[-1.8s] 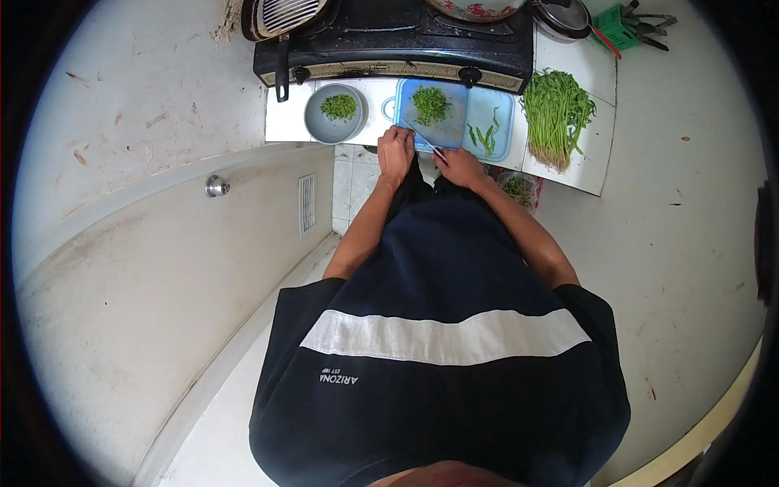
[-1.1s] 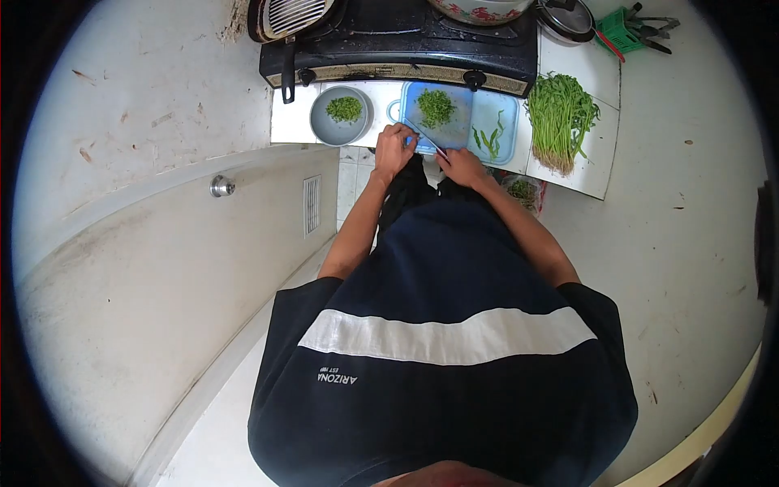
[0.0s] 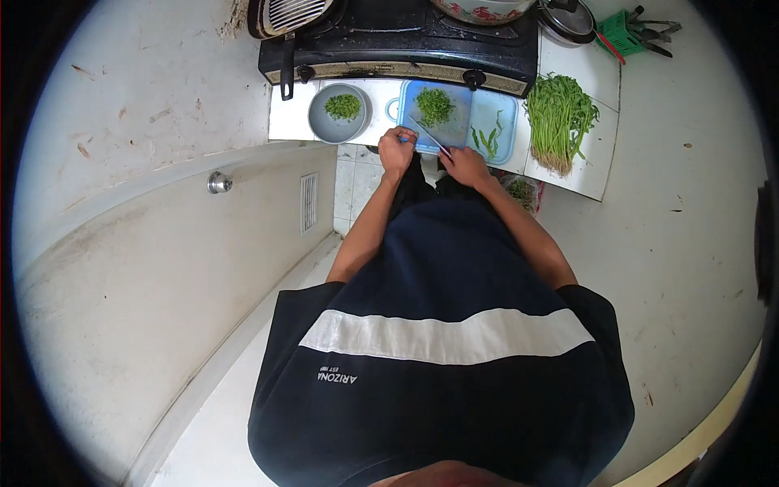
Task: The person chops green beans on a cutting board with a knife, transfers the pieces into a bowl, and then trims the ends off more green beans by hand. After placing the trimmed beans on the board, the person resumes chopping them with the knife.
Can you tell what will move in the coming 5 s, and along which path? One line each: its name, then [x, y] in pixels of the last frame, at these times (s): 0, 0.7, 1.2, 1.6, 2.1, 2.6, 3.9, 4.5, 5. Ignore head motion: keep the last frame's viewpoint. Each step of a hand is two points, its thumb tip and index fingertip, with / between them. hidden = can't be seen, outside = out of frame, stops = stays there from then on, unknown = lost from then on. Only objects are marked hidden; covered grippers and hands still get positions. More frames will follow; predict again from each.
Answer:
left hand: [414, 136]/[412, 135] [414, 138]/[412, 136] [416, 146]/[416, 140] [416, 149]/[416, 139] [415, 154]/[416, 138] [414, 156]/[416, 138] [412, 160]/[414, 139] [414, 142]/[415, 122] [412, 132]/[421, 104]
right hand: [439, 155]/[451, 158] [437, 158]/[448, 160] [436, 157]/[448, 160] [436, 158]/[449, 159] [435, 160]/[448, 162] [438, 156]/[451, 158] [433, 160]/[445, 161] [441, 141]/[456, 142] [456, 148]/[465, 143]

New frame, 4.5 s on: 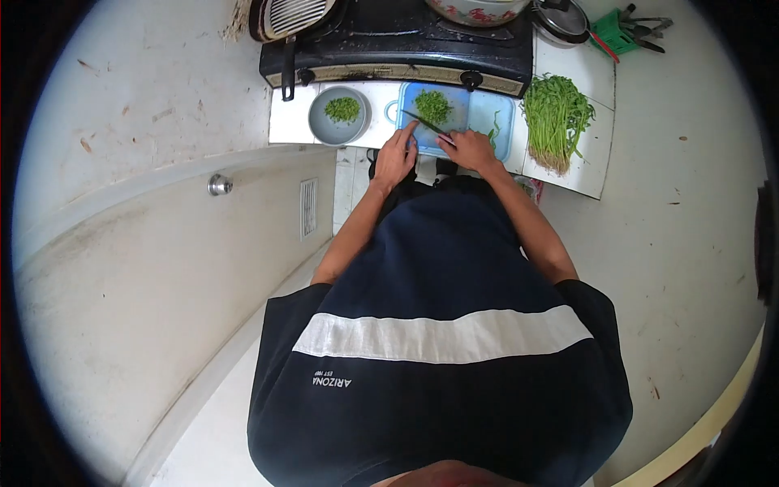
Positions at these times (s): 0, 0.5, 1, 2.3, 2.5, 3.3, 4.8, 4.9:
red-handled knife: [432, 128] [442, 132] [439, 129] [484, 205] [496, 213] [502, 215] [539, 181] [548, 163]
curved green bean: [495, 121] [495, 121] [495, 121] [495, 121] [494, 130] [498, 130] [500, 142] [501, 145]
left hand: [413, 143]/[414, 122] [411, 133]/[420, 105] [394, 136]/[412, 111] [481, 128]/[493, 127] [491, 129]/[502, 134] [497, 132]/[504, 134] [511, 146]/[511, 143] [512, 148]/[514, 146]
right hand: [440, 141]/[454, 143] [455, 148]/[463, 143] [443, 143]/[457, 144] [474, 214]/[473, 221] [487, 221]/[484, 228] [494, 224]/[491, 230] [515, 193]/[514, 199] [523, 175]/[525, 174]

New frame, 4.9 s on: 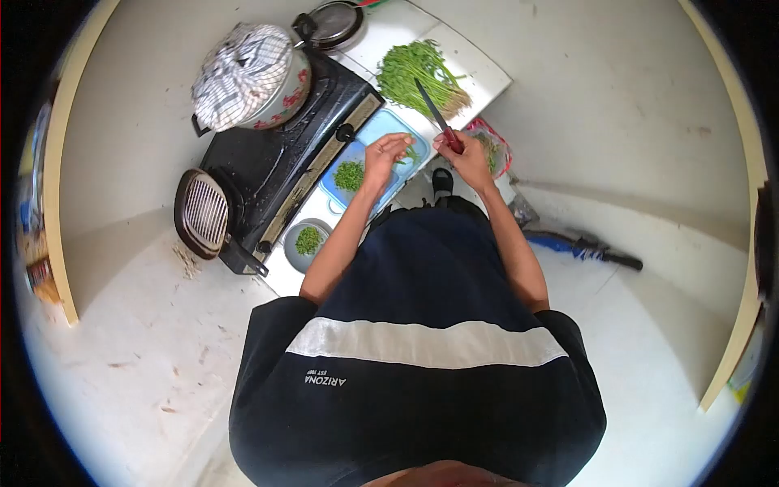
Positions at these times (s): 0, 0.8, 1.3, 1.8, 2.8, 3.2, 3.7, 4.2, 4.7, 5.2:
red-handled knife: [438, 117] [358, 139] [346, 160] [339, 169] [378, 199] [376, 202] stops
curved green bean: [407, 145] [381, 167] [369, 181] [360, 200] [362, 208] stops
left hand: [408, 141]/[409, 138] [376, 165]/[380, 159] [360, 191]/[354, 184] [357, 202]/[362, 200] [355, 210]/[353, 209] stops
right hand: [435, 145]/[438, 142] [376, 159]/[375, 156] [366, 175]/[368, 169] [356, 195]/[360, 193] [390, 209]/[400, 202] stops

